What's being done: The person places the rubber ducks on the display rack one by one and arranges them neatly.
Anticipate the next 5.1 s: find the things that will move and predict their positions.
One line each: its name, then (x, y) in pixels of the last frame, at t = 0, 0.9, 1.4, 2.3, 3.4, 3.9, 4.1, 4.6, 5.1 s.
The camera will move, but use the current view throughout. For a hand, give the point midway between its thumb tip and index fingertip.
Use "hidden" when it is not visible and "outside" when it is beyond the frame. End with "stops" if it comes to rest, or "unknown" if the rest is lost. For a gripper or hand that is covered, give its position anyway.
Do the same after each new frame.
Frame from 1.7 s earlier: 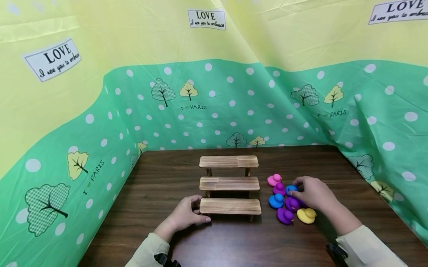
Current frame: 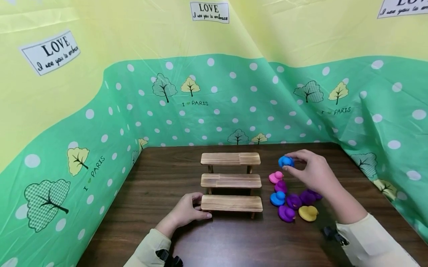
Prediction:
blue rubber duck: (286, 162) (250, 151) (234, 152) (214, 155) stops
right hand: (292, 163) (256, 151) (240, 151) (218, 154) (220, 154) (239, 151) (248, 150) (273, 151) (284, 167)

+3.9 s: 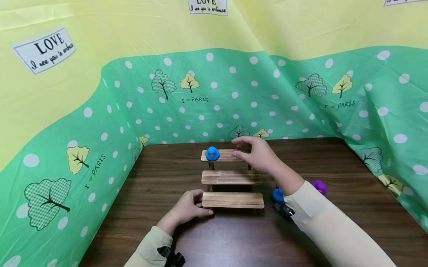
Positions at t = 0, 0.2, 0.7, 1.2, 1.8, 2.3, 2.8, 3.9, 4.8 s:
pink rubber duck: (277, 174) (277, 174) (277, 174) (277, 174) (279, 174) (281, 172) (283, 172) stops
right hand: (239, 148) (249, 147) (275, 147) (286, 164) (286, 170) (287, 171) (290, 172) (290, 172) (290, 166)

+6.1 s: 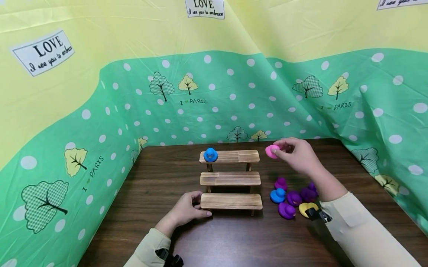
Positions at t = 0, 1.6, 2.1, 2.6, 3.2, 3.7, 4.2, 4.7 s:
pink rubber duck: (272, 151) (243, 150) (236, 152) (232, 154) stops
right hand: (281, 148) (249, 147) (242, 149) (238, 151) (237, 152) (237, 153) (242, 150) (253, 150)

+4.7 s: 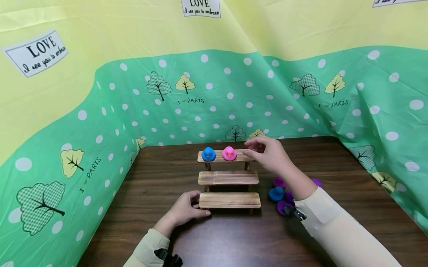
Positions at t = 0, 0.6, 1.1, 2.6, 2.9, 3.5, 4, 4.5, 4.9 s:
purple rubber duck: (316, 183) (316, 183) (316, 183) (315, 186) (315, 186) (315, 187) (314, 184) (311, 178) (301, 172)
right hand: (251, 149) (272, 151) (295, 157) (321, 185) (322, 187) (322, 187) (322, 184) (317, 176) (308, 170)

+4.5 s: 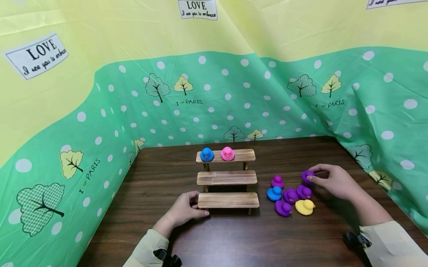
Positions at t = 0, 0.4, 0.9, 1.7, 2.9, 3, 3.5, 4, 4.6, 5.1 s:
purple rubber duck: (308, 177) (298, 171) (287, 164) (272, 154) (250, 152) stops
right hand: (315, 175) (305, 169) (294, 162) (279, 152) (256, 149) (255, 149) (254, 151) (254, 151) (263, 149) (285, 158)

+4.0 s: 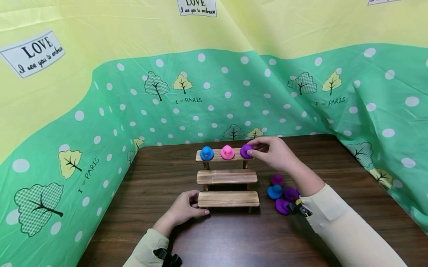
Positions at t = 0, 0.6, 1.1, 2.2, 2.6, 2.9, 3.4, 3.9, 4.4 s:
right hand: (254, 149) (263, 148) (286, 157) (312, 187) (313, 192) stops

